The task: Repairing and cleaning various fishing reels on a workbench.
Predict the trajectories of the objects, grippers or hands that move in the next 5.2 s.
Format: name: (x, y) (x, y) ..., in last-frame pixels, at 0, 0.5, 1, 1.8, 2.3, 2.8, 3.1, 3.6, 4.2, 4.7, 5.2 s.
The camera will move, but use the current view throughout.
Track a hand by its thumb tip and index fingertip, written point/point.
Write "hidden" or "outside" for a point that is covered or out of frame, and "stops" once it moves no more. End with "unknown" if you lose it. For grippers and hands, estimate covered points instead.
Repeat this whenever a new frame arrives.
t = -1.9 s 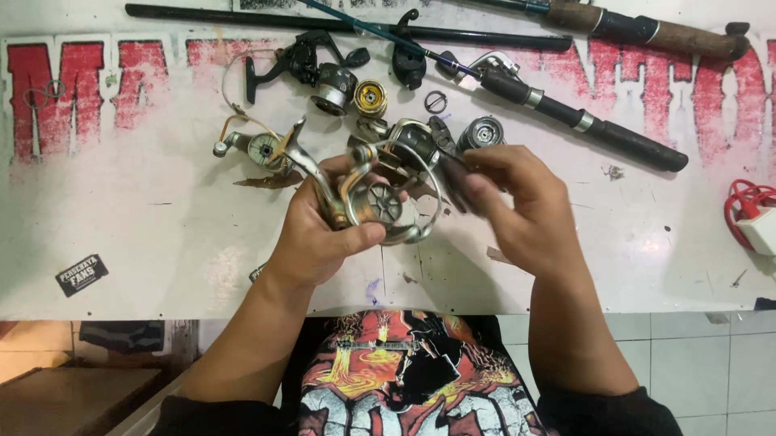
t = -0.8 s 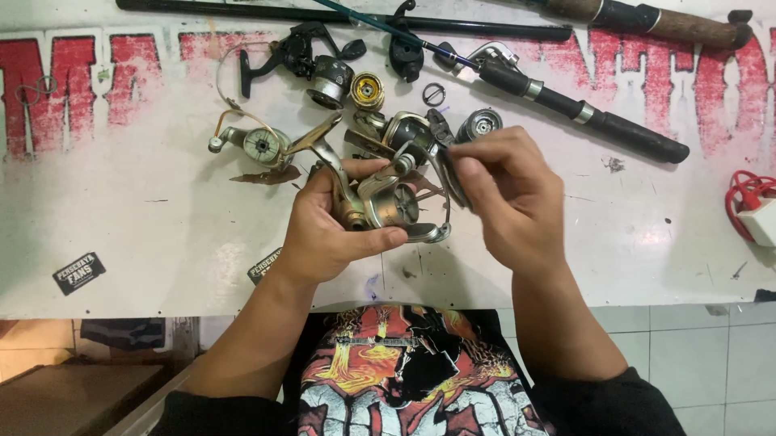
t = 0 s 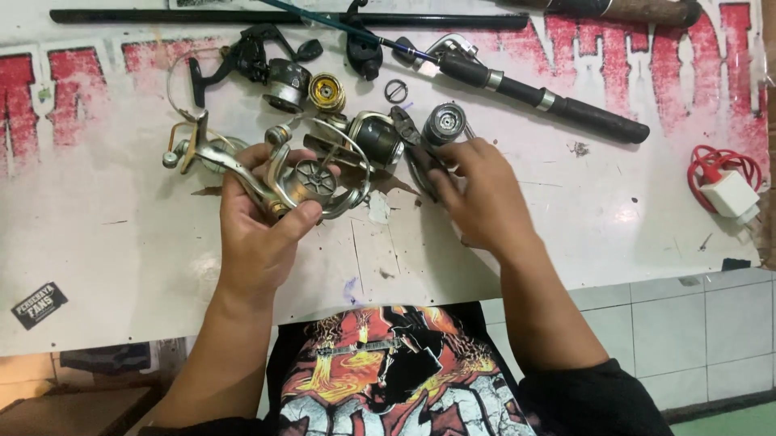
silver spinning reel body: (292, 183) (317, 195) (322, 204) (325, 201) (329, 202) (338, 208) (340, 213) (334, 205) (310, 200) (314, 186) (316, 199)
dark folded sandpaper with blue backing: (441, 173) (444, 174) (439, 194) (441, 172) (403, 191) (408, 187) (411, 184) (471, 143) (405, 201) (416, 229) (416, 229)
left hand: (319, 210)/(274, 152) (342, 225)/(300, 162) (340, 229)/(309, 173) (348, 220)/(316, 169) (354, 221)/(324, 171) (364, 228)/(336, 177) (366, 231)/(336, 179) (357, 225)/(329, 173) (310, 225)/(288, 164) (301, 194)/(296, 137) (323, 214)/(308, 149)
right hand: (434, 170)/(439, 151) (461, 166)/(456, 116) (450, 199)/(449, 177) (463, 175)/(478, 163) (423, 178)/(424, 165) (380, 191)/(410, 168) (385, 183)/(423, 165) (434, 134)/(475, 127) (400, 220)/(426, 171) (436, 149)/(446, 95) (475, 135)/(461, 101)

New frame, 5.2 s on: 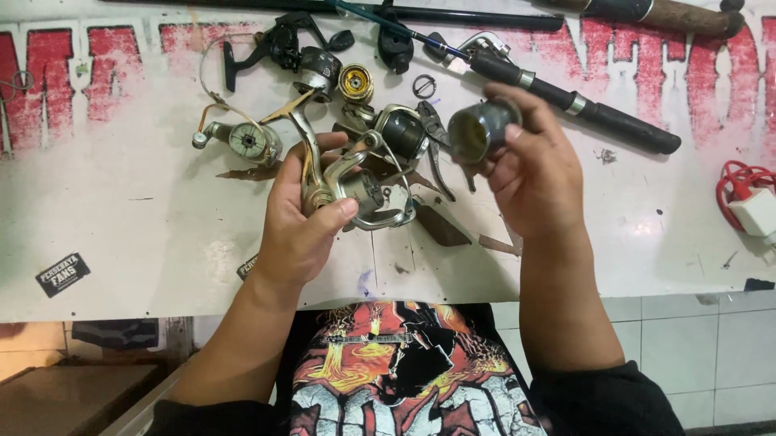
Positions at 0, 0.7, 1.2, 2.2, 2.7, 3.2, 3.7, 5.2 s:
silver spinning reel body: (343, 189) (352, 192) (339, 195) (275, 183) (251, 162) (254, 185) (279, 176) (335, 178)
dark gray spool: (483, 130) (412, 183) (431, 173) (479, 121) stops
worn silver and black spool: (316, 73) (316, 73) (316, 73) (316, 73) (316, 73) (346, 98) (374, 123) (407, 154)
left hand: (350, 203)/(338, 140) (364, 212)/(351, 143) (353, 215)/(337, 149) (280, 194)/(253, 139) (259, 173)/(228, 126) (269, 191)/(241, 155) (291, 185)/(266, 142) (353, 204)/(318, 120)
right hand: (505, 136)/(493, 102) (427, 194)/(420, 143) (436, 192)/(438, 146) (414, 166)/(410, 120) (348, 112)/(341, 95) (337, 150)/(301, 132) (368, 150)/(373, 92) (416, 173)/(431, 114)

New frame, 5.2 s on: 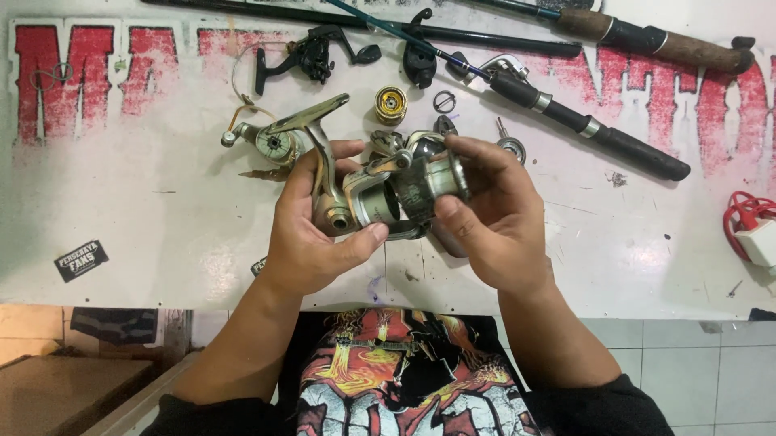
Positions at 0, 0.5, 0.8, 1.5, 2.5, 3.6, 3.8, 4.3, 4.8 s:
silver spinning reel body: (360, 200) (362, 199) (362, 203) (359, 207) (362, 184) (329, 166) stops
worn silver and black spool: (434, 182) (424, 192) (421, 199) (417, 214) (407, 208) (350, 201) (356, 201) (351, 193) (353, 202)
left hand: (377, 227)/(346, 142) (377, 227)/(349, 141) (377, 229)/(352, 144) (374, 235)/(363, 148) (349, 205)/(369, 113) (325, 112)/(334, 140) (313, 113)/(328, 141) (321, 115)/(327, 140) (306, 115)/(324, 145)
right hand: (441, 200)/(458, 142) (431, 217)/(446, 153) (431, 226)/(445, 166) (411, 248)/(434, 176) (377, 245)/(426, 173) (351, 215)/(359, 169) (344, 224)/(378, 168) (328, 219)/(367, 157) (337, 220)/(371, 172)

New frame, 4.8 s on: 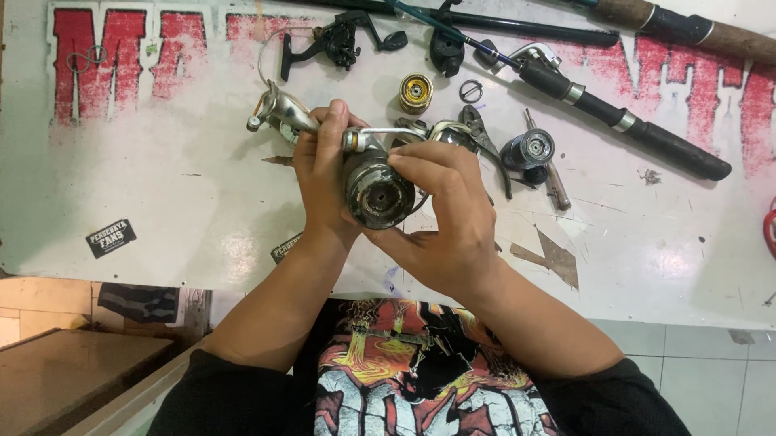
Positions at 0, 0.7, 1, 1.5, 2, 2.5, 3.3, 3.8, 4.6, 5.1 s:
silver spinning reel body: (358, 157) (367, 158) (360, 164) (362, 173) (356, 172) (354, 172) (355, 179) (360, 171) (392, 184) (379, 189)
worn silver and black spool: (381, 193) (401, 187) (398, 198) (404, 198) (395, 200) (392, 203) (393, 206) (406, 191) (463, 180) (462, 201)
left hand: (335, 106)/(351, 137) (336, 159)/(375, 118) (385, 214)/(393, 121) (385, 203)/(369, 153) (385, 199)/(366, 152) (383, 185)/(364, 152) (378, 203)/(362, 159) (390, 205)/(367, 151) (420, 217)/(400, 155) (406, 229)/(395, 164)
right hand: (362, 211)/(399, 164) (360, 206)/(413, 142) (358, 236)/(400, 158) (355, 239)/(418, 155) (365, 224)/(409, 162) (353, 225)/(414, 174) (359, 225)/(393, 172) (391, 220)/(406, 155) (465, 207)/(473, 145) (437, 236)/(463, 167)

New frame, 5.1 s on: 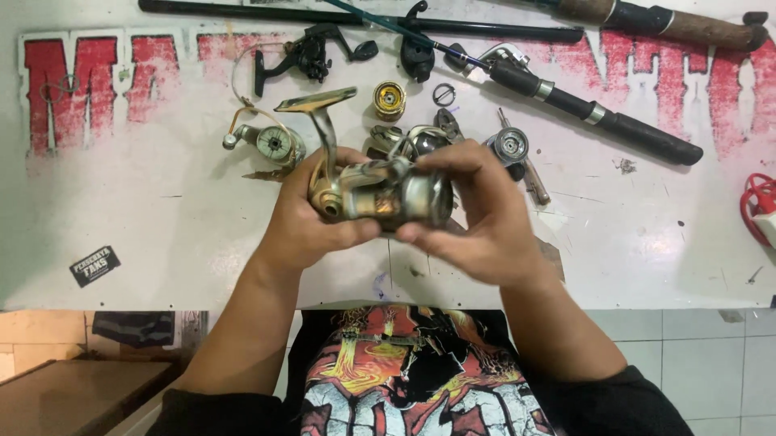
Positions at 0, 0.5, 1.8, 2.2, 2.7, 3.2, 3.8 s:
silver spinning reel body: (349, 193) (341, 177) (325, 165) (323, 176) (309, 180) (318, 181) (350, 176)
worn silver and black spool: (415, 200) (378, 202) (518, 105) (485, 108) stops
silver reel with black rotor: (426, 144) (426, 144) (426, 144) (426, 144) (426, 144) (424, 139) (405, 148)
left hand: (378, 230)/(364, 167) (307, 195)/(364, 129) (320, 181)/(324, 126) (318, 194)/(312, 141) (307, 197)/(294, 150) (318, 200)/(303, 153) (360, 206)/(339, 147)
right hand: (405, 236)/(425, 166) (353, 236)/(393, 166) (512, 122)/(559, 65) (475, 128)/(492, 82) (442, 165)/(449, 142) (438, 180)/(444, 142) (435, 185)/(425, 162)

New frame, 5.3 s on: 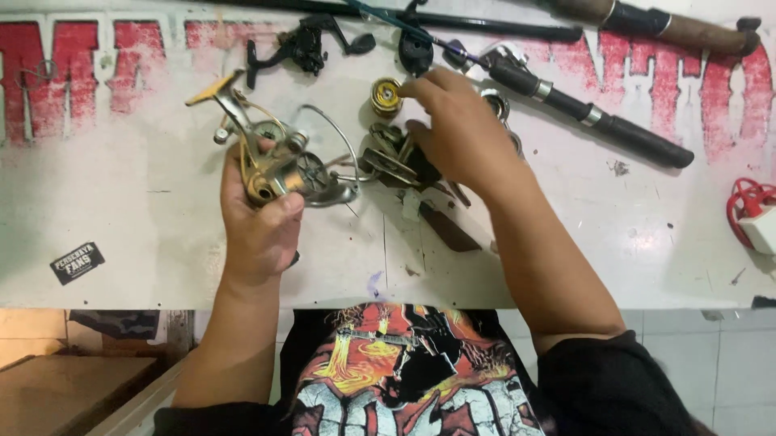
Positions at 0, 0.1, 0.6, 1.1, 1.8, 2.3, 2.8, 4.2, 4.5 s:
silver spinning reel body: (285, 177) (285, 179) (291, 183) (322, 183) (305, 186) (302, 193) (301, 197) (321, 191) (333, 193)
gold spool: (387, 97) (387, 98) (412, 118) (388, 166) (333, 207) (332, 215) (335, 211) (348, 209) (374, 198)
left hand: (298, 196)/(266, 148) (298, 199)/(270, 152) (301, 202)/(274, 152) (338, 211)/(297, 150) (300, 216)/(307, 158) (306, 220)/(296, 169) (309, 233)/(290, 178) (320, 215)/(325, 161) (343, 213)/(327, 160)
right hand: (412, 127)/(400, 92) (400, 121)/(387, 78) (451, 141)/(441, 79) (413, 186)/(413, 128) (332, 237)/(355, 173) (324, 245)/(368, 186) (314, 242)/(374, 191) (356, 237)/(368, 179) (387, 223)/(405, 162)

